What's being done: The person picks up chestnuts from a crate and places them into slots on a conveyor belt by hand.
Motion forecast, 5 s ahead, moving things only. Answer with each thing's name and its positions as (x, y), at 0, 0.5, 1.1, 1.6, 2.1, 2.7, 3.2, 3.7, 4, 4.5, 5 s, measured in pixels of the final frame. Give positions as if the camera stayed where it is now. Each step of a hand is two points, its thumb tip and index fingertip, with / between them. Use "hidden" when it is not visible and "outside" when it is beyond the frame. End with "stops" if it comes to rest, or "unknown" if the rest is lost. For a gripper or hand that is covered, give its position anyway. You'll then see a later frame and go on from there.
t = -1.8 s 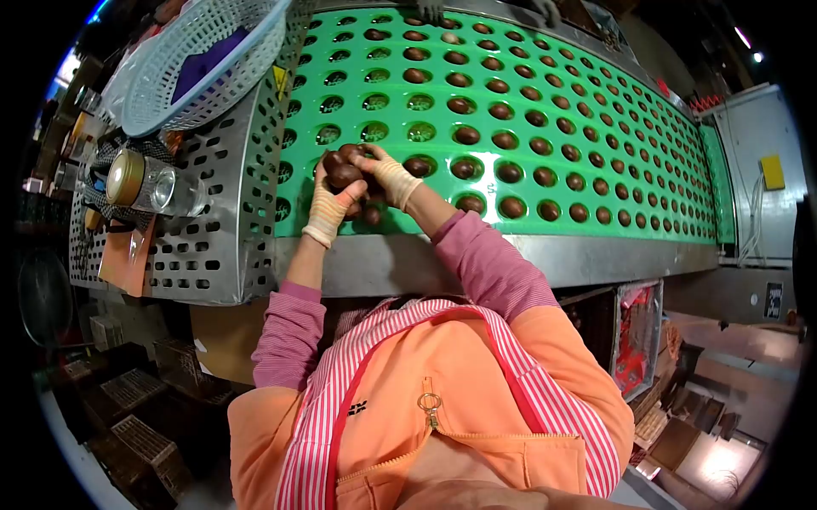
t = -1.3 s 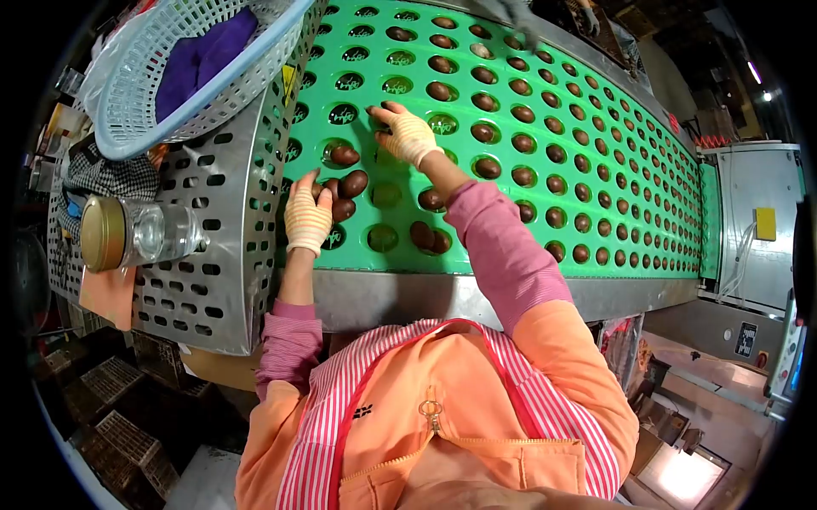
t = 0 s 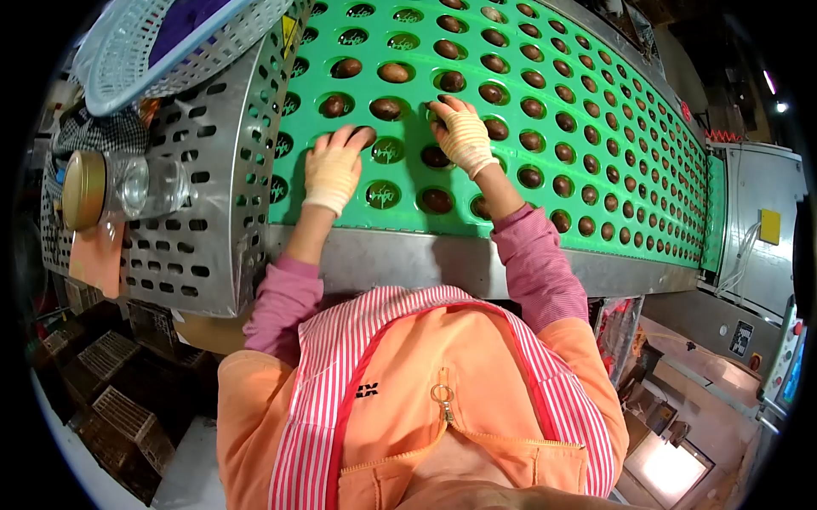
brown chestnut: hidden hidden (337, 105) (354, 69) (456, 82) hidden hidden hidden hidden hidden hidden
handful of brown chestnuts: hidden hidden hidden hidden hidden hidden (558, 349) (551, 315) (545, 326) (582, 338) (477, 273)
left hand: (361, 162)/(369, 133) (386, 192)/(387, 163) (330, 106)/(332, 84) (354, 70)/(356, 60) (453, 88)/(461, 77) (452, 121)/(451, 104) (494, 201)/(497, 173) (460, 257)/(467, 231) (460, 271)/(464, 248) (537, 325)/(550, 283) (477, 285)/(474, 244)
right hand: (438, 126)/(429, 106) (487, 214)/(491, 197) (497, 230)/(508, 217) (496, 231)/(506, 217) (498, 231)/(507, 218) (502, 236)/(510, 226) (559, 347)/(562, 345) (546, 311)/(553, 310) (537, 327)/(552, 321) (579, 335)/(595, 326) (474, 297)/(497, 256)

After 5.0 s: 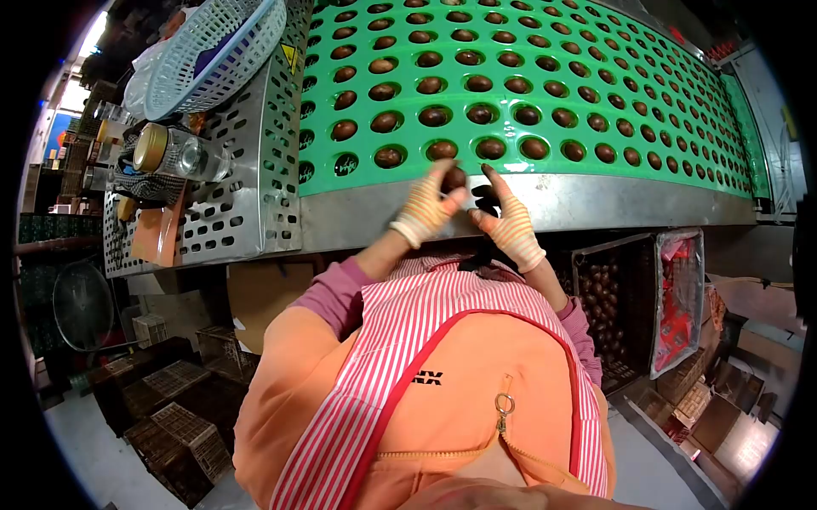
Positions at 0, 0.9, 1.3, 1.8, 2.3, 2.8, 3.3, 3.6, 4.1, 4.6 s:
handful of brown chestnuts: (467, 186) (474, 177) (337, 103) hidden hidden hidden hidden hidden hidden hidden
left hand: (467, 195)/(456, 160) (472, 186)/(472, 167) (343, 113)/(340, 102) (336, 132)/(328, 129) (523, 164)/(533, 134) (566, 220)/(577, 195) (592, 239)/(607, 220) (596, 305)/(609, 294) (580, 306)/(590, 302) (587, 311)/(593, 306)
right hand: (473, 213)/(485, 169) (477, 175)/(488, 152) (537, 206)/(541, 190) (614, 303)/(619, 301) (595, 352)/(600, 362) (597, 322)/(596, 325) (616, 332)/(609, 330) (619, 364)/(612, 364) (601, 338)/(611, 344) (594, 336)/(604, 333)

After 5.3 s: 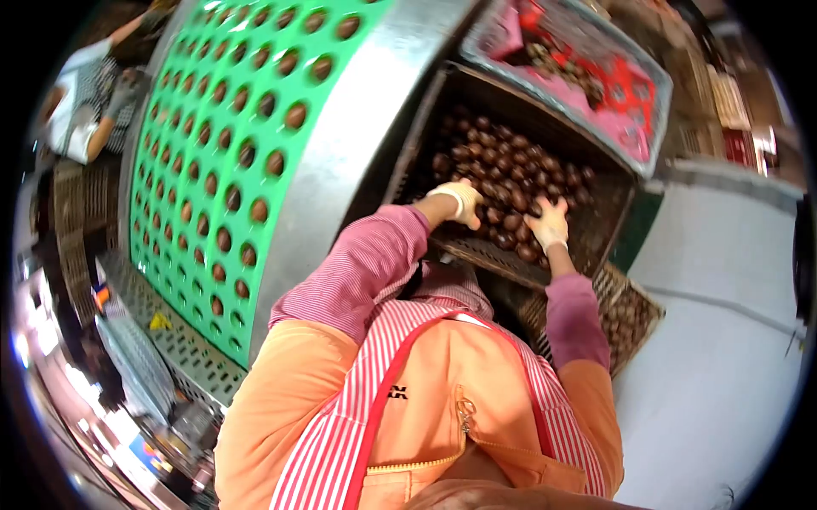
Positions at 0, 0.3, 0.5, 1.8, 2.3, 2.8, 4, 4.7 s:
handful of brown chestnuts: (470, 201) (464, 195) (347, 218) hidden hidden hidden hidden hidden
handful of brown chestnuts: (543, 212) (528, 217) (529, 211) (236, 160) (247, 165) (241, 168) hidden hidden
handful of brown chestnuts: hidden hidden hidden hidden hidden hidden (450, 171) (479, 188)
left hand: (474, 227)/(478, 201) (478, 212)/(475, 187) (349, 211)/(364, 196) (211, 172)/(200, 157) (220, 199)/(211, 189) (237, 208)/(233, 195) (459, 195)/(467, 175) (484, 210)/(487, 179)
right hand: (527, 218)/(539, 200) (520, 226)/(524, 208) (537, 187)/(526, 184) (243, 162)/(225, 153) (241, 174)/(246, 157) (237, 172)/(242, 158) (479, 210)/(487, 192) (493, 172)/(489, 176)

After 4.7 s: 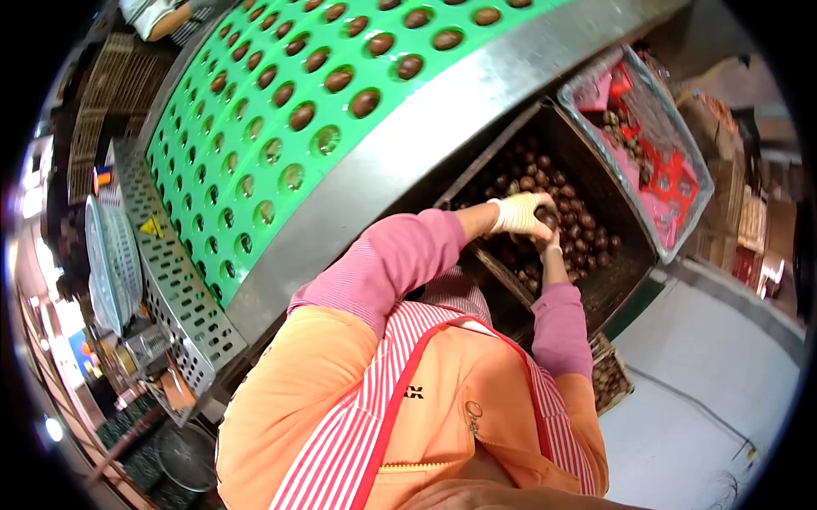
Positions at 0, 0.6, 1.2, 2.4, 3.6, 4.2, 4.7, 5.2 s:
handful of brown chestnuts: (544, 215) (232, 206) (209, 158) hidden hidden hidden hidden hidden
handful of brown chestnuts: (545, 237) (269, 144) (241, 102) hidden hidden hidden hidden hidden
handful of brown chestnuts: hidden hidden hidden hidden (507, 220) (504, 231) (527, 209) (203, 252)
handful of brown chestnuts: hidden hidden hidden hidden (589, 221) (580, 239) (552, 242) (293, 187)
left hand: (544, 238)/(552, 211) (243, 216)/(232, 194) (209, 151)/(206, 148) (264, 121)/(264, 112) (512, 250)/(509, 222) (510, 251)/(500, 231) (534, 223)/(532, 210) (191, 247)/(200, 233)
right hand: (543, 205)/(535, 207) (260, 161)/(266, 139) (217, 88)/(232, 84) (352, 202)/(351, 189) (583, 224)/(585, 221) (574, 224)/(578, 220) (552, 233)/(553, 230) (280, 204)/(289, 180)

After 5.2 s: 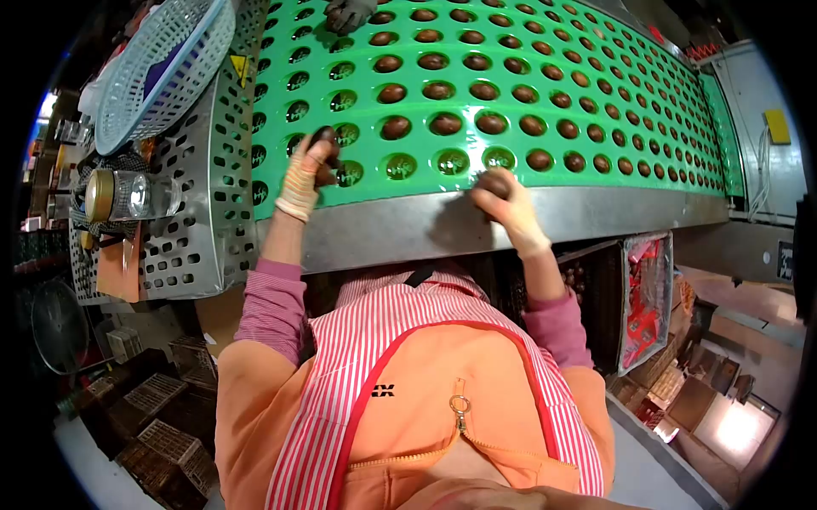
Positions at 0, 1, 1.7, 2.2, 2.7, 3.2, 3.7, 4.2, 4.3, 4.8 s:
handful of brown chestnuts: (324, 156) (299, 80) hidden hidden hidden hidden hidden hidden hidden hidden
handful of brown chestnuts: (492, 189) (334, 69) hidden hidden hidden hidden hidden hidden hidden hidden
handful of brown chestnuts: hidden hidden hidden hidden hidden (541, 315) (538, 319) (530, 313) (533, 320) (562, 270)
handful of brown chestnuts: hidden hidden hidden hidden hidden (570, 316) (561, 318) (563, 315) (562, 316) (587, 325)
left hand: (326, 140)/(331, 134) (308, 71)/(304, 67) (337, 137)/(335, 124) (347, 147)/(347, 125) (567, 246)/(573, 234) (529, 332)/(540, 328) (532, 321)/(529, 329) (524, 332)/(518, 321) (526, 340)/(517, 323) (572, 282)/(566, 272)
right hand: (475, 193)/(480, 177) (346, 82)/(325, 75) (361, 181)/(349, 161) (480, 253)/(484, 242) (564, 330)/(569, 327) (561, 314)/(576, 303) (558, 316)/(569, 310) (562, 314)/(565, 314) (558, 320)/(561, 314) (589, 328)/(592, 317)

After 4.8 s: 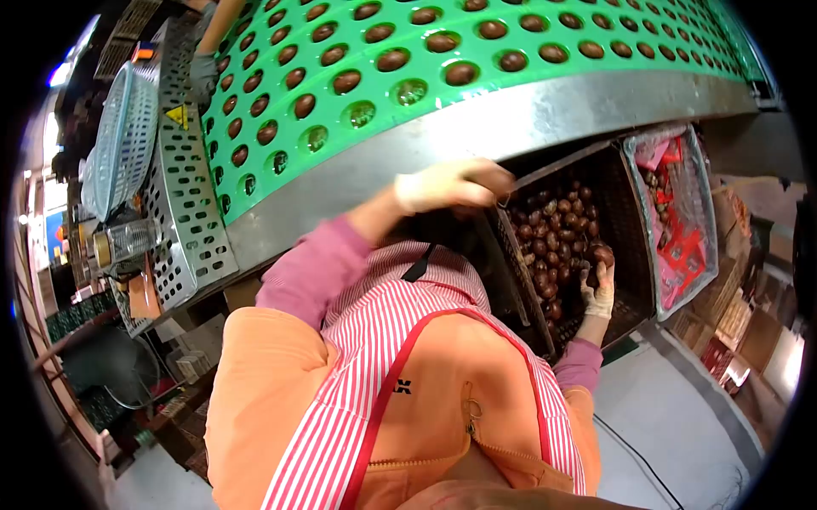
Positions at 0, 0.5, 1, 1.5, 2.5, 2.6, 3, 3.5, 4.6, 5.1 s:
handful of brown chestnuts: (485, 189) (243, 168) (233, 170) hidden hidden hidden hidden hidden hidden hidden
handful of brown chestnuts: (599, 259) (391, 123) (323, 120) hidden hidden hidden hidden hidden hidden hidden
handful of brown chestnuts: hidden hidden hidden hidden hidden hidden hidden (581, 304) (608, 285) (595, 271)
left hand: (491, 201)/(505, 191) (253, 175)/(240, 157) (233, 166)/(242, 160) (248, 174)/(254, 167) (235, 201)/(231, 188) (253, 182)/(249, 166) (315, 144)/(332, 127) (381, 133)/(376, 104) (430, 177)/(431, 146) (568, 207)/(586, 189)
right hand: (600, 262)/(605, 247) (390, 142)/(385, 103) (325, 132)/(312, 115) (387, 109)/(382, 90) (400, 123)/(402, 109) (400, 122)/(401, 107) (440, 159)/(441, 146) (568, 301)/(588, 298) (610, 277)/(614, 287) (604, 260)/(603, 265)

